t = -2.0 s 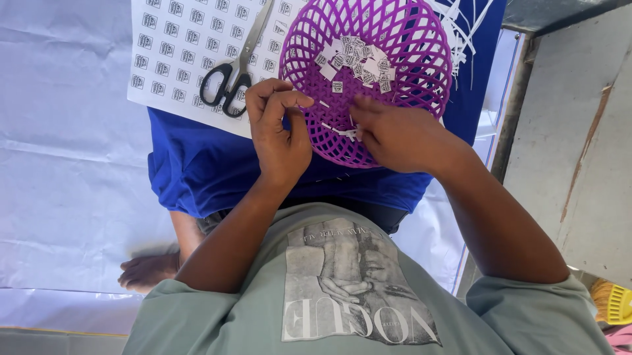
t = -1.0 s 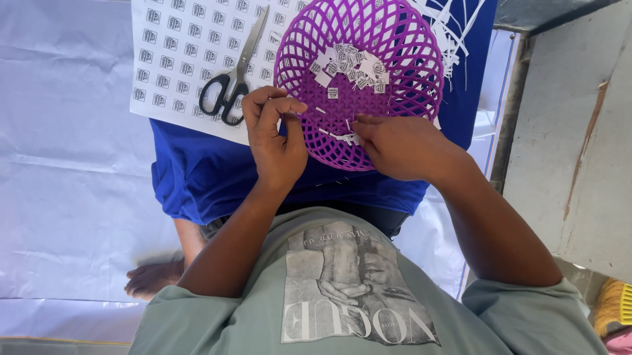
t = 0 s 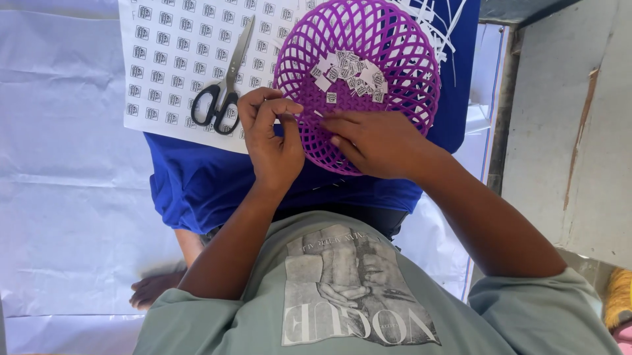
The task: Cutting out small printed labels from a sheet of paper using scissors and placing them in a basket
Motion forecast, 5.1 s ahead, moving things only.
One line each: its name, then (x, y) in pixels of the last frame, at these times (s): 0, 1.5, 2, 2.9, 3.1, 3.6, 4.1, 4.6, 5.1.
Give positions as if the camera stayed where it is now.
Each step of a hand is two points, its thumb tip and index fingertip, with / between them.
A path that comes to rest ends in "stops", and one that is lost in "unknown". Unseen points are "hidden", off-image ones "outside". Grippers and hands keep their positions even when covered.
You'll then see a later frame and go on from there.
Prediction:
purple plastic basket: (357, 87) (351, 89) (352, 91) (349, 90) (345, 88) (352, 86) (350, 82) (376, 100) (368, 89)
left hand: (280, 106)/(298, 111) (281, 108)/(301, 130) (281, 108)/(301, 131) (283, 117)/(301, 131) (279, 120)/(295, 132) (279, 107)/(288, 110) (272, 100)/(260, 75) (305, 109)/(292, 83) (279, 115)/(276, 97)
right hand: (332, 140)/(326, 131) (343, 167)/(338, 157) (359, 152)/(376, 178) (508, 43)/(485, 80) (473, 48)/(432, 48) (362, 151)/(372, 157) (406, 165)/(400, 168) (380, 187)/(362, 180) (396, 154)/(392, 155)

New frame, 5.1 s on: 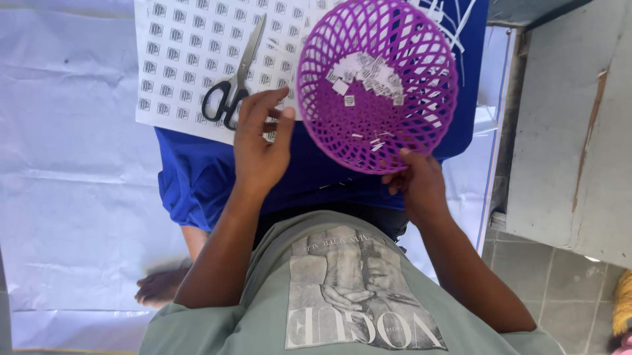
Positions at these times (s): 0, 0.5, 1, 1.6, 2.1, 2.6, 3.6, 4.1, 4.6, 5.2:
purple plastic basket: (377, 85) (500, 27) (489, 24) (369, 64) stops
black-handled scissors: (238, 79) (238, 79) (238, 79) (237, 77) (228, 111) (334, 155) (391, 154) (374, 155) (487, 95) (515, 74)
sheet of printed labels: (212, 59) (212, 59) (212, 59) (212, 59) (212, 59) (212, 59) (208, 43) (127, 27) (297, 25) (347, 31)
left hand: (288, 109)/(286, 91) (400, 329)/(418, 310) (358, 328)/(403, 268) (252, 108)/(223, 76) (260, 146)/(232, 138) (342, 200)/(340, 183) (170, 109)/(119, 83) (70, 108)/(69, 117) (132, 73)/(127, 73) (208, 92)/(183, 84)
right hand: (403, 152)/(398, 154) (493, 110)/(481, 104) (476, 115)/(461, 116) (401, 133)/(394, 129) (353, 195)/(341, 184) (329, 212)/(318, 196) (351, 189)/(359, 168) (340, 194)/(347, 175) (435, 142)/(432, 115) (423, 96)/(451, 71)

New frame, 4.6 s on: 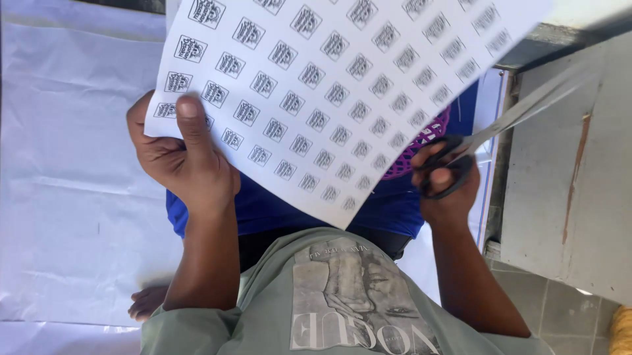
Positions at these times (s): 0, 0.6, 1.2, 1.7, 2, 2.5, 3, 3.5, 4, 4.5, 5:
black-handled scissors: (484, 136) (510, 119) (588, 150) (612, 153) (528, 115) (383, 206) (385, 201) (387, 200) (389, 197) (405, 186) (407, 189)
sheet of printed labels: (331, 79) (365, 81) (387, 84) (346, 78) (296, 63) (281, 79) (288, 88) (282, 92) (278, 90) (301, 92) (300, 89)
left hand: (185, 106)/(178, 104) (242, 122)/(220, 114) (334, 188)/(311, 131) (354, 168)/(342, 125) (330, 132)/(327, 109) (340, 137)/(330, 118) (338, 146)/(338, 123) (342, 150)/(338, 125) (346, 155)/(340, 129) (351, 162)/(352, 138) (355, 174)/(346, 142)
right hand: (438, 174)/(434, 150) (427, 133)/(452, 113) (467, 142)/(525, 129) (487, 119)/(542, 118) (435, 137)/(465, 134) (360, 253)/(372, 219) (365, 242)/(372, 219) (364, 240)/(374, 223) (365, 237)/(377, 222) (377, 231)/(382, 210) (379, 228)/(392, 213)

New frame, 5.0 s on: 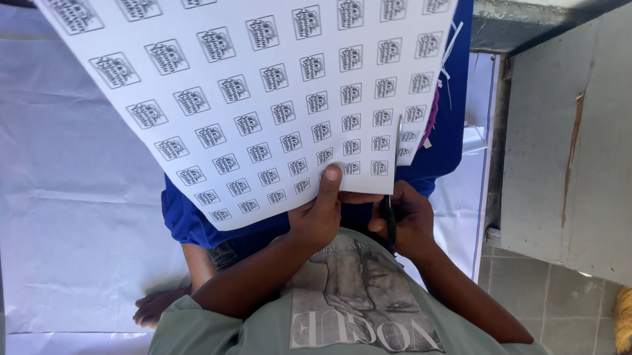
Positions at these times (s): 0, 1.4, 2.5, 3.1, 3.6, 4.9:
black-handled scissors: (394, 182) (420, 161) (450, 161) (477, 154) (478, 148) (440, 105)
sheet of printed labels: (276, 89) (300, 90) (311, 105) (323, 106) (321, 115) (294, 114)
left hand: (340, 171)/(329, 139) (353, 192)/(347, 165) (365, 208)/(349, 172) (377, 218)/(356, 182) (372, 206)/(358, 174) (354, 209)/(350, 186)
right hand: (372, 222)/(384, 206) (392, 218)/(404, 191) (412, 229)/(420, 162) (419, 227)/(434, 163) (421, 222)/(436, 165) (402, 157)/(417, 136)

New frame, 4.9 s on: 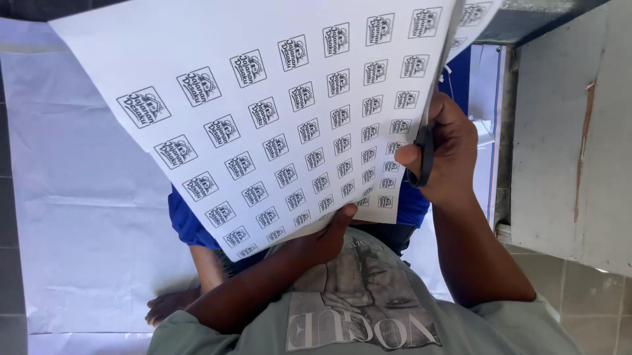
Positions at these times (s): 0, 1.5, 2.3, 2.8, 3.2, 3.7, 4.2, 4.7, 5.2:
black-handled scissors: (434, 99) (481, 120) (501, 93) (510, 119) (397, 184) (377, 199) (384, 195) (393, 199) (406, 199)
sheet of printed labels: (291, 113) (302, 75) (283, 57) (265, 87) (295, 76) (297, 86) (290, 73) (295, 81) (298, 87)
left hand: (354, 207)/(350, 184) (306, 159)/(282, 128) (251, 100)/(222, 72) (216, 106)/(164, 69) (251, 110)/(233, 90) (265, 113)/(249, 96) (257, 119)/(239, 100) (252, 137)/(231, 116) (250, 147)/(229, 126)
right hand: (397, 153)/(413, 131) (393, 134)/(430, 120) (418, 103)/(448, 93) (448, 147)/(468, 140) (379, 224)/(385, 203) (365, 236)/(367, 214) (372, 232)/(375, 217) (375, 246)/(382, 220) (386, 251)/(391, 220)

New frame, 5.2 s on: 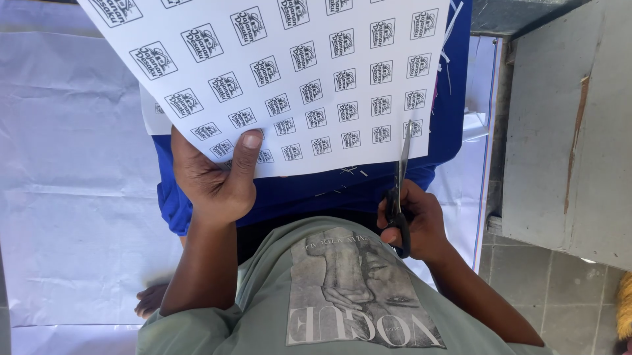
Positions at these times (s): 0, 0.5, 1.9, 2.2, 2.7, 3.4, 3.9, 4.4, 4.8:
black-handled scissors: (400, 187) (400, 190) (397, 191) (398, 188) (415, 183) (418, 174) (420, 137) (424, 129) (449, 114)
sheet of printed labels: (291, 69) (290, 69) (287, 73) (286, 71) (299, 83) (289, 102) (287, 92) (294, 97) (332, 97)
left hand: (242, 131)/(219, 108) (242, 135)/(216, 109) (248, 144)/(214, 113) (248, 146)/(214, 115) (259, 162)/(227, 132) (266, 183)/(246, 150) (256, 179)/(234, 145) (259, 182)/(238, 151) (276, 184)/(261, 152)
right hand: (379, 238)/(384, 208) (380, 245)/(386, 213) (373, 243)/(382, 210) (373, 235)/(386, 212) (390, 239)/(397, 199) (387, 243)/(397, 207) (385, 223)/(388, 178) (393, 221)/(396, 173) (392, 201)/(403, 174)

